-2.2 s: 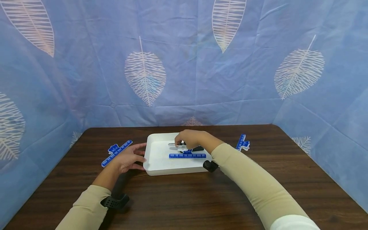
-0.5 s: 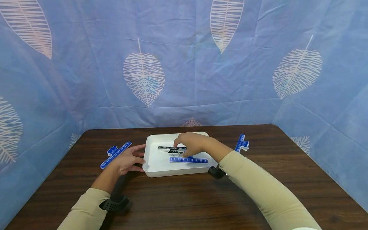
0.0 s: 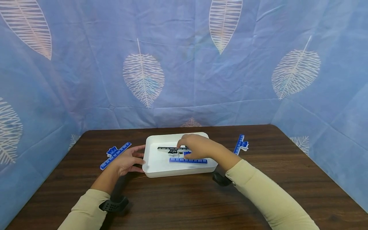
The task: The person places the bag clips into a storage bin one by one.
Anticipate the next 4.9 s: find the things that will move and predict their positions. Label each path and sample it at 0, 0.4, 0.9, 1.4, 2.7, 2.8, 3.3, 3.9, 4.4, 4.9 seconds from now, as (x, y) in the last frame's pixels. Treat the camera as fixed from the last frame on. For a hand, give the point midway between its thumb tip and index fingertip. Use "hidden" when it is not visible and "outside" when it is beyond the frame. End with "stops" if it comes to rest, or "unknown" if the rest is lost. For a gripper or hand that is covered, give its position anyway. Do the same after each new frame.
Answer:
right hand: (185, 154) (187, 155) (193, 154) (203, 150) (229, 142) (230, 142) (240, 139) (241, 141) (241, 146) (240, 149)

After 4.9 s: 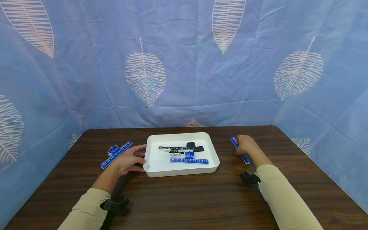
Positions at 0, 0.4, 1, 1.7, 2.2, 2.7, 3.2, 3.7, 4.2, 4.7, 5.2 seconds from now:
blue piano-pattern bag clip: (239, 149) (239, 149) (238, 150) (233, 148) (228, 147) (221, 147) (211, 148) (204, 147) (199, 147) (198, 147) (196, 147)
right hand: (241, 149) (241, 150) (239, 148) (233, 147) (227, 146) (220, 148) (211, 150) (204, 148) (200, 149) (199, 149) (197, 148)

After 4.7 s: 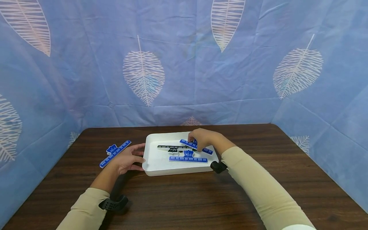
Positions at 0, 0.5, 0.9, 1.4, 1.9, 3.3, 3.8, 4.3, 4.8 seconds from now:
left hand: (150, 152) (150, 152) (150, 152) (150, 152) (150, 153) (150, 153) (150, 155) (147, 155) (141, 155)
right hand: (198, 147) (196, 147) (196, 147) (199, 146) (200, 145) (213, 146) (217, 148) (220, 149) (220, 148)

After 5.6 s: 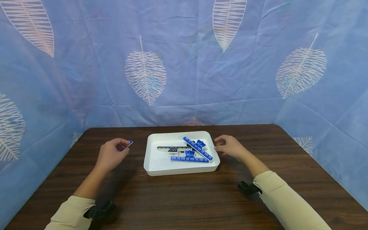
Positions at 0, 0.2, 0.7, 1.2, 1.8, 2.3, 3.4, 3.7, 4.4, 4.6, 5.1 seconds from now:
left hand: (133, 146) (132, 147) (133, 150) (130, 150) (128, 150) (127, 151) (123, 153) (123, 154) (125, 154) (124, 154) (126, 151)

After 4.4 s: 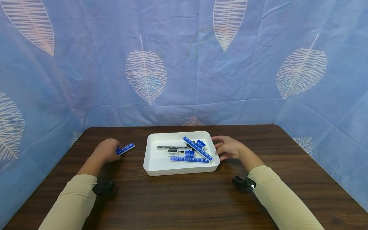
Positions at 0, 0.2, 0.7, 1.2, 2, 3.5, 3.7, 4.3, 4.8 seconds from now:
blue piano-pattern bag clip: (119, 152) (119, 152) (120, 150) (125, 148) (138, 146) (160, 147) (162, 146) (166, 149) (166, 154)
left hand: (124, 154) (124, 153) (126, 150) (131, 148) (143, 148) (165, 149) (167, 148) (172, 151) (173, 156)

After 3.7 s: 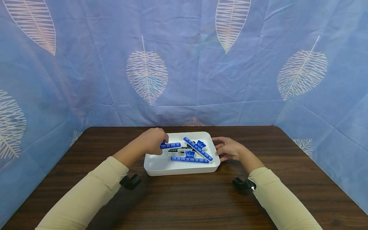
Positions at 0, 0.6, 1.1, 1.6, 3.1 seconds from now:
blue piano-pattern bag clip: (163, 146) (166, 149) (167, 154) (166, 161) (169, 168)
left hand: (168, 149) (173, 152) (174, 156) (172, 157) unknown

